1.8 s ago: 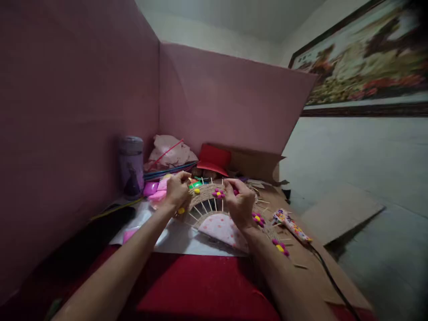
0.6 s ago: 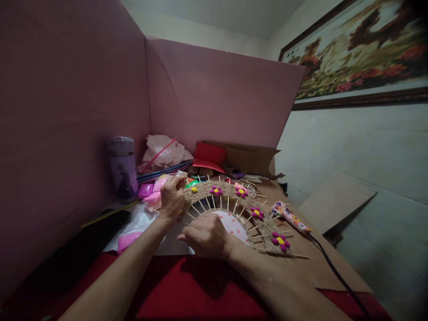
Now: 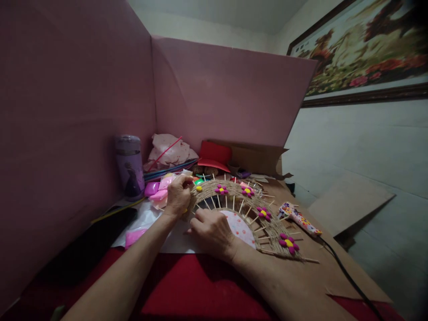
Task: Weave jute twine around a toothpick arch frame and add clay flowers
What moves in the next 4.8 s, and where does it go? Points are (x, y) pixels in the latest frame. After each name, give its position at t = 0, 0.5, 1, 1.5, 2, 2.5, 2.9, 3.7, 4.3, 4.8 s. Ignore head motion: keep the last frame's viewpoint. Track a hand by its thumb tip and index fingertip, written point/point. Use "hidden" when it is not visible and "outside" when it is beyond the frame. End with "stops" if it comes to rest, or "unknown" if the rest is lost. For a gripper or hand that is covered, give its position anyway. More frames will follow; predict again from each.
left hand: (193, 183)/(195, 182) (196, 182)/(197, 181) (200, 179)/(199, 184) (211, 192)/(208, 190) (211, 191)/(212, 184) (212, 189)/(211, 198) (212, 189)/(208, 199) stops
right hand: (183, 229)/(196, 227) (188, 225)/(195, 228) (189, 222)/(196, 225) (214, 197)/(211, 193) (215, 196)/(212, 192) (214, 196)/(211, 195) (214, 196)/(212, 193) (214, 196)/(212, 194) stops

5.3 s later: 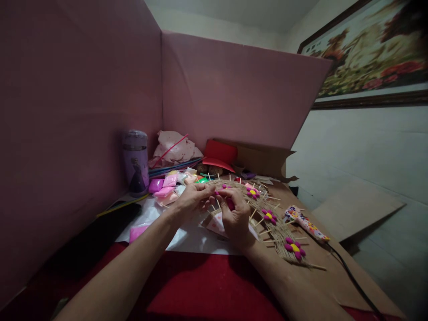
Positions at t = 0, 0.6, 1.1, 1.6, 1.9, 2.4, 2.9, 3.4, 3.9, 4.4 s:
small magenta clay petal: (216, 193) (217, 193) (200, 176) (200, 181) (199, 182) (201, 186) stops
left hand: (218, 188)/(214, 196) (219, 190)/(216, 196) (202, 176)/(200, 175) (201, 183)/(201, 182) (200, 185)/(200, 184) (200, 185)/(202, 186) (192, 186)/(199, 185) (191, 187)/(199, 189) (193, 187)/(201, 186) (195, 188)/(202, 187)
right hand: (220, 196)/(217, 194) (219, 196)/(218, 194) (207, 205)/(209, 208) (211, 206)/(212, 207) stops

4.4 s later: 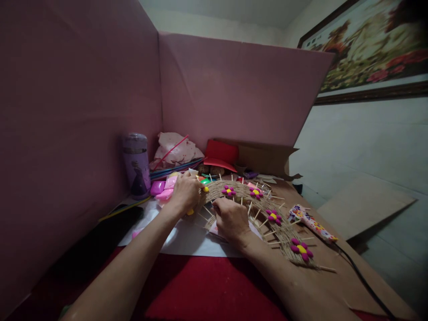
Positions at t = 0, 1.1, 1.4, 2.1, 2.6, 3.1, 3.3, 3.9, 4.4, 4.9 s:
left hand: (197, 189)/(204, 189) (198, 186)/(204, 184) (199, 185)/(204, 185) (201, 186)/(205, 188) (198, 185)/(205, 187) (195, 184)/(203, 184) (195, 188)/(201, 189) (212, 186)/(216, 186) (223, 192)/(224, 193) (221, 184)/(223, 186)
right hand: (215, 207)/(215, 209) (214, 208)/(214, 209) (214, 208)/(215, 208) (214, 208)/(215, 209) (214, 209)/(215, 208) (214, 209)/(214, 208) (214, 209)/(215, 209) (223, 193)/(224, 181) (221, 198)/(220, 185) (221, 192)/(225, 184)

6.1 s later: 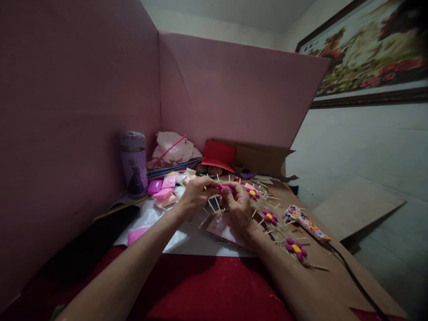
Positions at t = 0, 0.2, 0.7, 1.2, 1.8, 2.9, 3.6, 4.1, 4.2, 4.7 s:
magenta clay lump: (225, 190) (225, 191) (223, 191) (222, 192) (227, 187) (229, 189) (239, 191) (237, 193) (237, 193) hidden
left hand: (221, 189)/(222, 188) (219, 188)/(223, 188) (219, 188)/(220, 189) (218, 191)/(218, 195) (219, 184)/(215, 187) (219, 184)/(214, 188) (218, 185)/(216, 185) (216, 183)/(213, 185) stops
right hand: (224, 187)/(223, 187) (223, 188)/(220, 187) (224, 188)/(222, 187) (224, 187)/(221, 190) (232, 183)/(226, 183) (234, 182)/(229, 185) (230, 183)/(232, 184) (227, 185)/(225, 192) stops

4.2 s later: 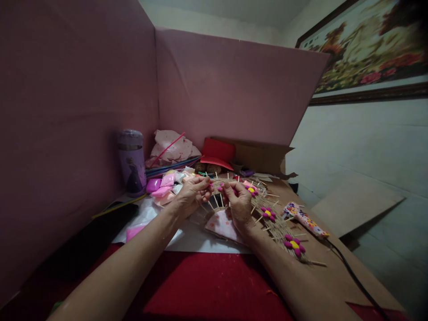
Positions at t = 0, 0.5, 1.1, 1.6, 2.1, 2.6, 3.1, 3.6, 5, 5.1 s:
left hand: (213, 179)/(211, 182) (213, 178)/(212, 184) (214, 182)/(215, 180) (216, 186)/(216, 180) (218, 187)/(217, 183) (218, 187)/(215, 180) (217, 181)/(216, 189) (220, 183)/(215, 194) stops
right hand: (225, 183)/(223, 190) (226, 184)/(223, 192) (226, 184)/(223, 193) (225, 183)/(222, 186) (222, 184)/(220, 188) (222, 185)/(220, 187) (218, 188)/(218, 186) stops

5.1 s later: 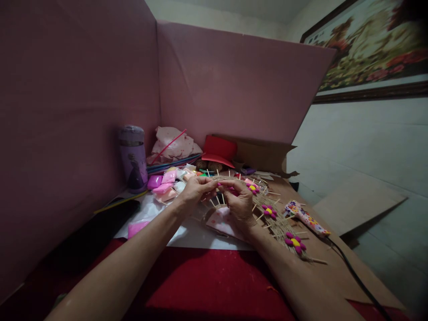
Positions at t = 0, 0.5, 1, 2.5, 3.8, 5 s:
small magenta clay petal: (219, 184) (218, 183) (217, 184) (204, 178) stops
left hand: (221, 180)/(216, 189) (220, 179)/(217, 188) (220, 180)/(215, 188) (191, 184)/(194, 179) (193, 188)/(200, 178) (190, 188)/(200, 176)
right hand: (220, 185)/(219, 183) (221, 185)/(219, 184) (221, 185)/(219, 184) (205, 179)/(204, 178) (213, 181)/(202, 181) (213, 183)/(203, 182)

